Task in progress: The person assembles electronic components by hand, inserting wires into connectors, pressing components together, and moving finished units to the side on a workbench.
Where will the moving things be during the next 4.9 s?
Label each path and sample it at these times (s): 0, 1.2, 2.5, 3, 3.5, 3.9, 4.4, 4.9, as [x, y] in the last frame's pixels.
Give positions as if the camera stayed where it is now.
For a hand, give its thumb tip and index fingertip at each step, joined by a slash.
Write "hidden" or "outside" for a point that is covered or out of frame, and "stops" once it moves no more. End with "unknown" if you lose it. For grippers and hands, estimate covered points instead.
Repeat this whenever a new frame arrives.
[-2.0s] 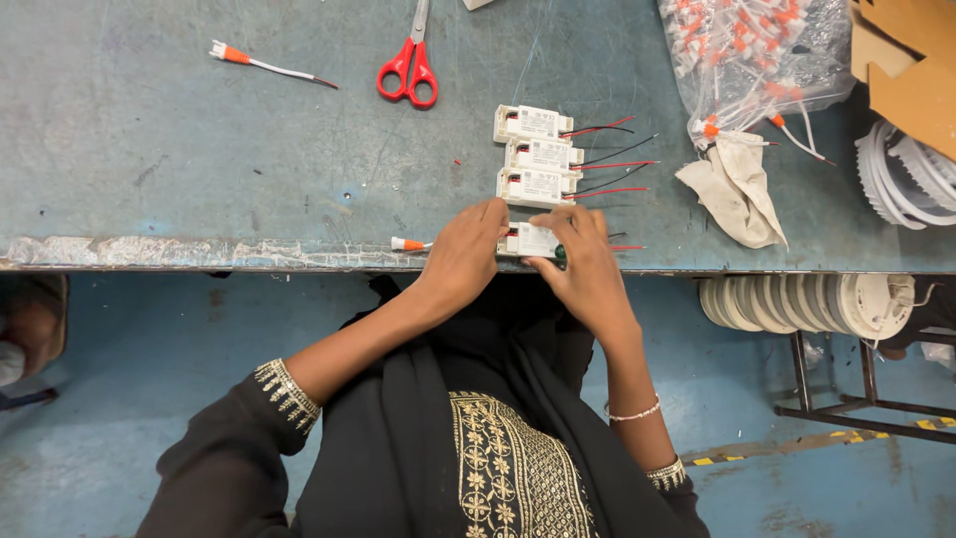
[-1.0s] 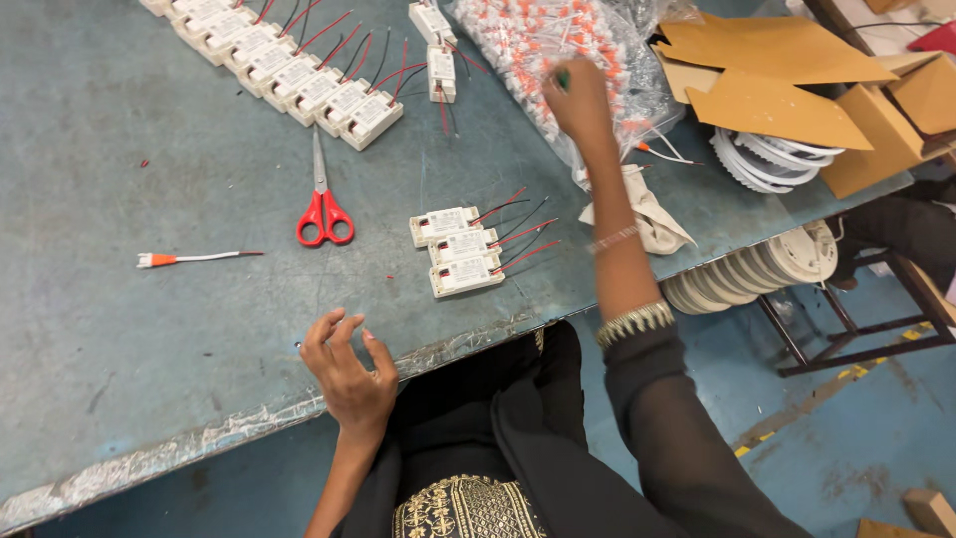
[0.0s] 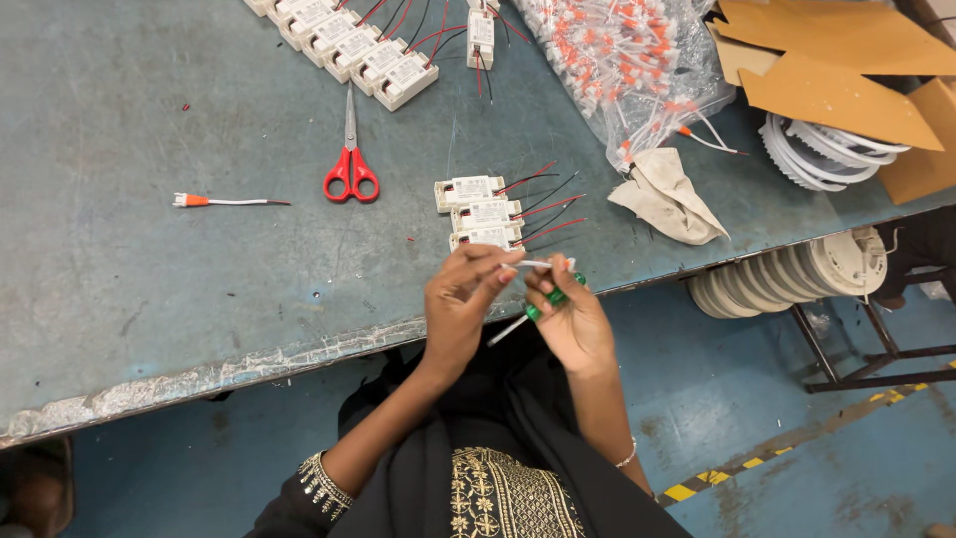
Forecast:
green-handled screwdriver: [538, 308] [517, 281] [479, 276] [473, 259] [435, 270] [419, 269] [408, 272] [410, 284]
white LED driver module: [487, 239] [487, 239] [482, 277] [494, 272] [489, 279] stops
white cable with orange connector: [535, 265] [460, 302] [431, 278] [410, 287] [404, 289] [397, 290] [389, 291] [389, 303]
left hand: [506, 270]/[515, 251] [478, 252]/[486, 250] [432, 269]/[437, 267] [425, 274]/[423, 275] [421, 278]/[416, 277] [413, 278]/[408, 277] [405, 282]/[399, 279] [404, 297]/[398, 293]
right hand: [564, 259]/[557, 266] [503, 249]/[502, 254] [447, 267]/[453, 262] [525, 226]/[520, 271] [471, 228]/[482, 270] [443, 234]/[463, 272] [434, 236]/[452, 274] [443, 244]/[456, 284]

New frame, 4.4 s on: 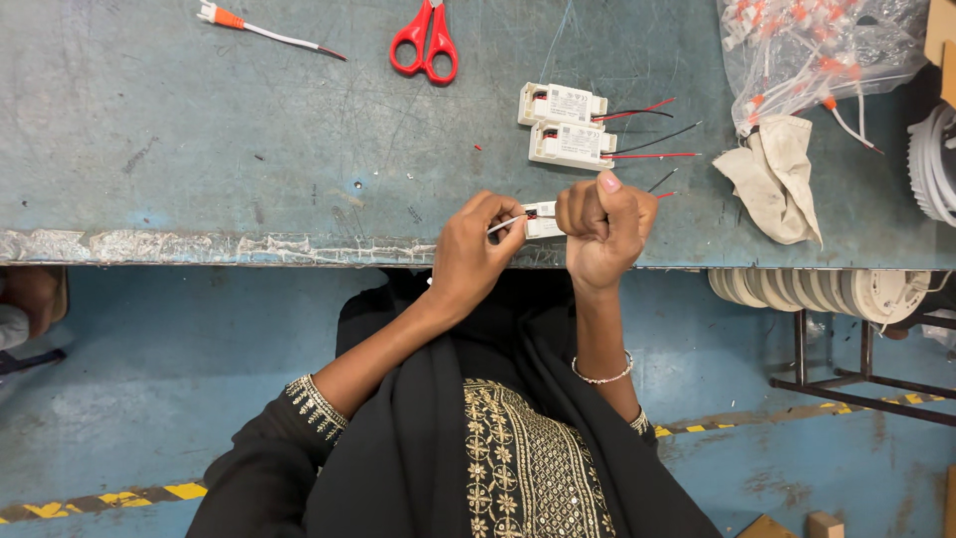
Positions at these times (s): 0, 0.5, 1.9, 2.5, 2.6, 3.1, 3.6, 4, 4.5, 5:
green-handled screwdriver: [553, 217] [553, 235] [560, 231] [560, 230] [560, 229] [563, 239] [572, 235] [572, 235] [578, 239] [581, 237]
white LED driver module: [545, 220] [542, 236] [556, 234] [556, 232] [557, 231] [558, 239] stops
white cable with orange connector: [500, 226] [495, 241] hidden [506, 318] [509, 319] [513, 329] [531, 251] [443, 277] [436, 257] [441, 254]
left hand: [525, 220]/[516, 214] [518, 239]/[509, 230] [535, 242]/[536, 224] [537, 238]/[539, 222] [538, 239]/[539, 225] [542, 252]/[544, 232] [539, 250]/[535, 226] [540, 228]/[528, 226] [534, 231]/[524, 231] [542, 225]/[531, 224]
right hand: [616, 180]/[608, 235] [629, 197]/[614, 252] [614, 195]/[608, 246] [615, 189]/[609, 242] [616, 189]/[609, 241] [620, 202]/[611, 252] [634, 200]/[620, 251] [633, 200]/[620, 249] [641, 202]/[628, 254] [635, 188]/[626, 242]

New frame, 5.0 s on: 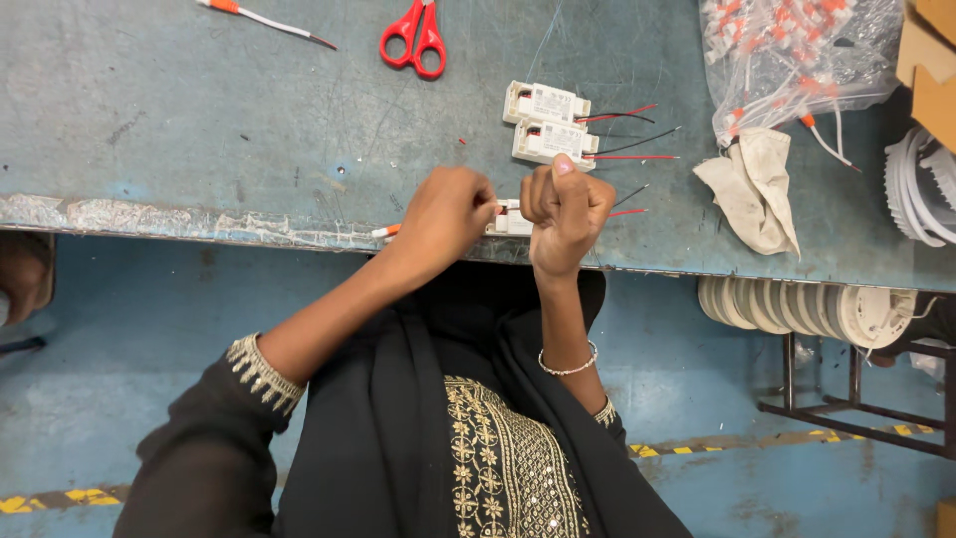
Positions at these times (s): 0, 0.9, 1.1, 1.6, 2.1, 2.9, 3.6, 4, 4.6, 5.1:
green-handled screwdriver: [518, 209] [524, 205] [522, 208] [517, 208] [565, 237] [729, 149] outside [786, 161] [865, 197] [613, 365]
white LED driver module: [515, 218] [517, 216] [515, 217] [514, 219] [526, 221] [668, 119] outside stops
white cable with orange connector: [393, 230] [469, 218] [396, 234] [401, 229] [404, 244] outside outside outside outside hidden
white cable with orange connector: hidden hidden hidden hidden hidden hidden hidden hidden [860, 174] [625, 255]
left hand: [494, 207]/[484, 205] [493, 212]/[485, 207] [493, 209]/[483, 207] [493, 203]/[484, 203] [483, 226]/[487, 208] [410, 154]/[386, 122] [392, 160]/[397, 143] [412, 182]/[415, 165] [413, 207]/[415, 190] [614, 226]/[636, 187]
right hand: [568, 161]/[563, 218] [577, 163]/[571, 219] [569, 164]/[565, 218] [565, 153]/[562, 210] [523, 251]/[536, 199] [671, 134]/[706, 118] outside [762, 144]/[768, 153] [859, 178]/[858, 200] [641, 305]/[610, 303]

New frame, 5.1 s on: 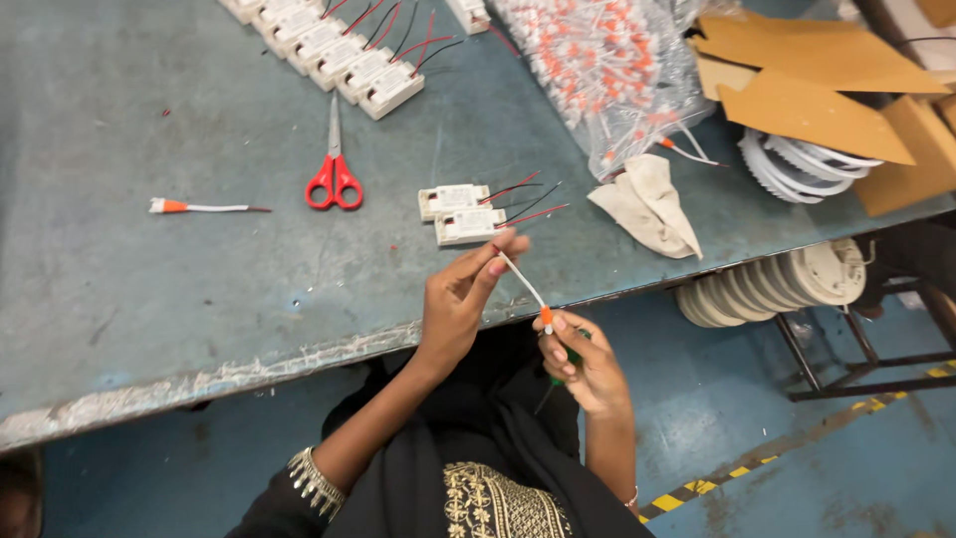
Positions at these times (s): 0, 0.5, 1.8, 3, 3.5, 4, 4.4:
green-handled screwdriver: [559, 377] [572, 304] [482, 219] [420, 258] [406, 260] stops
white LED driver module: [471, 226] [471, 226] [461, 224] [459, 281] stops
white LED driver module: [454, 200] [454, 200] [446, 197] [434, 249] stops
white cable with orange connector: [526, 284] [479, 325] [383, 301] [385, 285] stops
left hand: [498, 265]/[507, 233] [502, 292]/[503, 280] [402, 242]/[406, 243] [404, 275]/[397, 272] [398, 274]/[391, 271] stops
right hand: [560, 319]/[539, 327] [524, 289]/[520, 283] [456, 216]/[468, 202] [474, 209]/[469, 256] [447, 211]/[450, 259] stops

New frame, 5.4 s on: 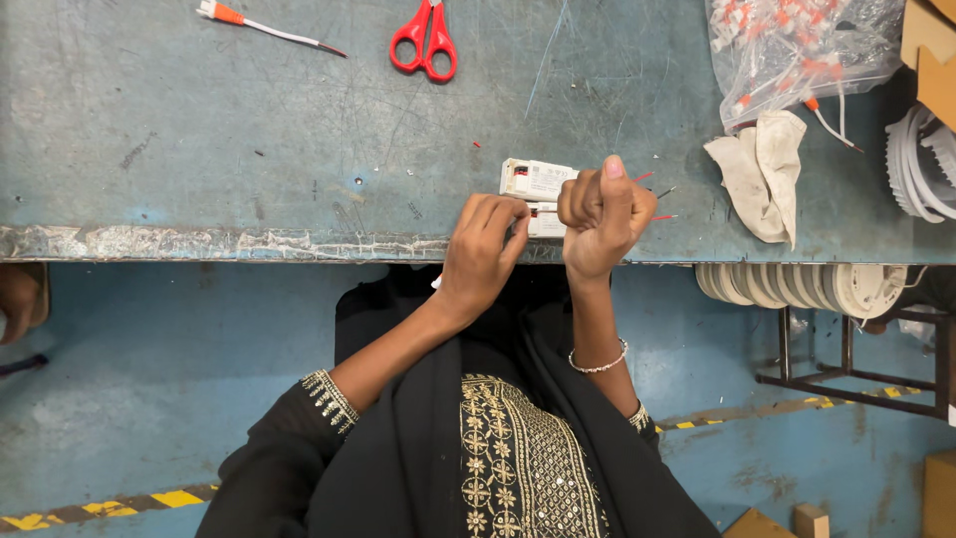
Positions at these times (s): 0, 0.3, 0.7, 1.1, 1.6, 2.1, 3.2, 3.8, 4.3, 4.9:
green-handled screwdriver: [556, 211] [551, 217] [551, 219] [551, 217] [555, 201] [560, 192] [567, 181] stops
white LED driver module: [548, 220] [545, 227] [547, 230] [545, 229] [549, 212] [554, 207] [561, 197] stops
white cable with orange connector: [439, 281] [436, 285] [441, 287] [438, 286] [490, 292] [512, 209] [519, 210] [518, 217] [517, 214] [435, 234]
left hand: [526, 223]/[522, 212] [521, 231]/[522, 214] [526, 229]/[526, 215] [525, 224]/[520, 214] [530, 208]/[520, 203] [539, 206]/[527, 206] [544, 194]/[538, 189] [540, 202]/[535, 196] [537, 201]/[531, 196] [534, 197]/[534, 189]
right hand: [619, 167]/[603, 222] [613, 169]/[597, 225] [609, 172]/[597, 227] [610, 170]/[596, 225] [614, 153]/[599, 211] [608, 150]/[596, 204] [607, 145]/[595, 200] [635, 149]/[614, 206] [634, 152]/[614, 206] [622, 145]/[608, 202]

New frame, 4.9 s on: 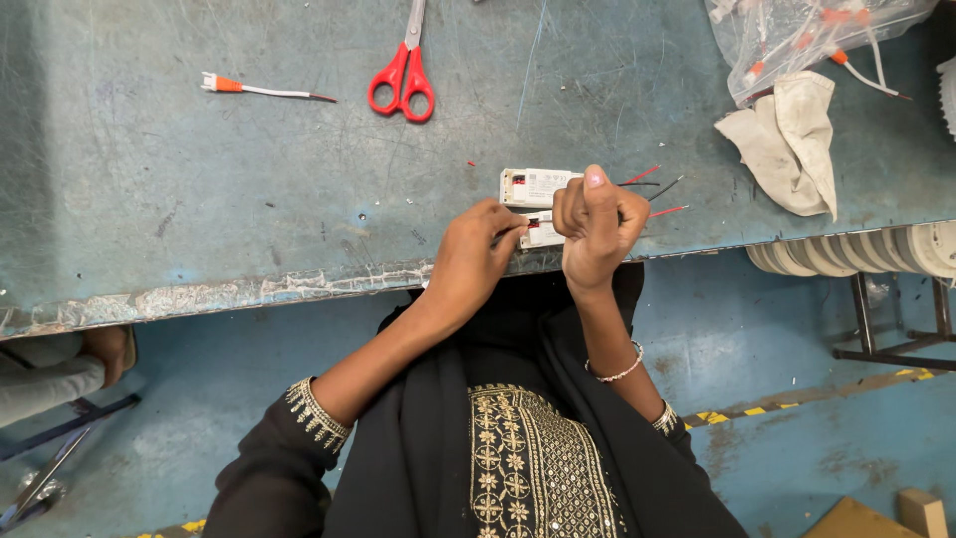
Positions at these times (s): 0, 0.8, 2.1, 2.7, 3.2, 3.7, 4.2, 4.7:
green-handled screwdriver: [551, 221] [557, 211] [617, 256] [645, 264] outside [781, 16] [826, 58] [950, 133]
white LED driver module: [545, 229] [552, 223] [570, 250] [569, 248] outside outside stops
white cable with orange connector: [429, 279] [442, 278] [441, 289] [416, 266] outside hidden hidden hidden
white cable with orange connector: hidden hidden hidden hidden hidden hidden [793, 60] [893, 88]
left hand: [524, 229]/[523, 220] [534, 220]/[527, 220] [531, 237]/[523, 232] [524, 247]/[514, 244] [434, 223]/[430, 193] [445, 205]/[447, 183] [469, 220]/[474, 208] [477, 231]/[481, 215]
right hand: [600, 174]/[596, 230] [598, 155]/[597, 209] [575, 273]/[588, 242] [581, 270]/[589, 231] outside unknown

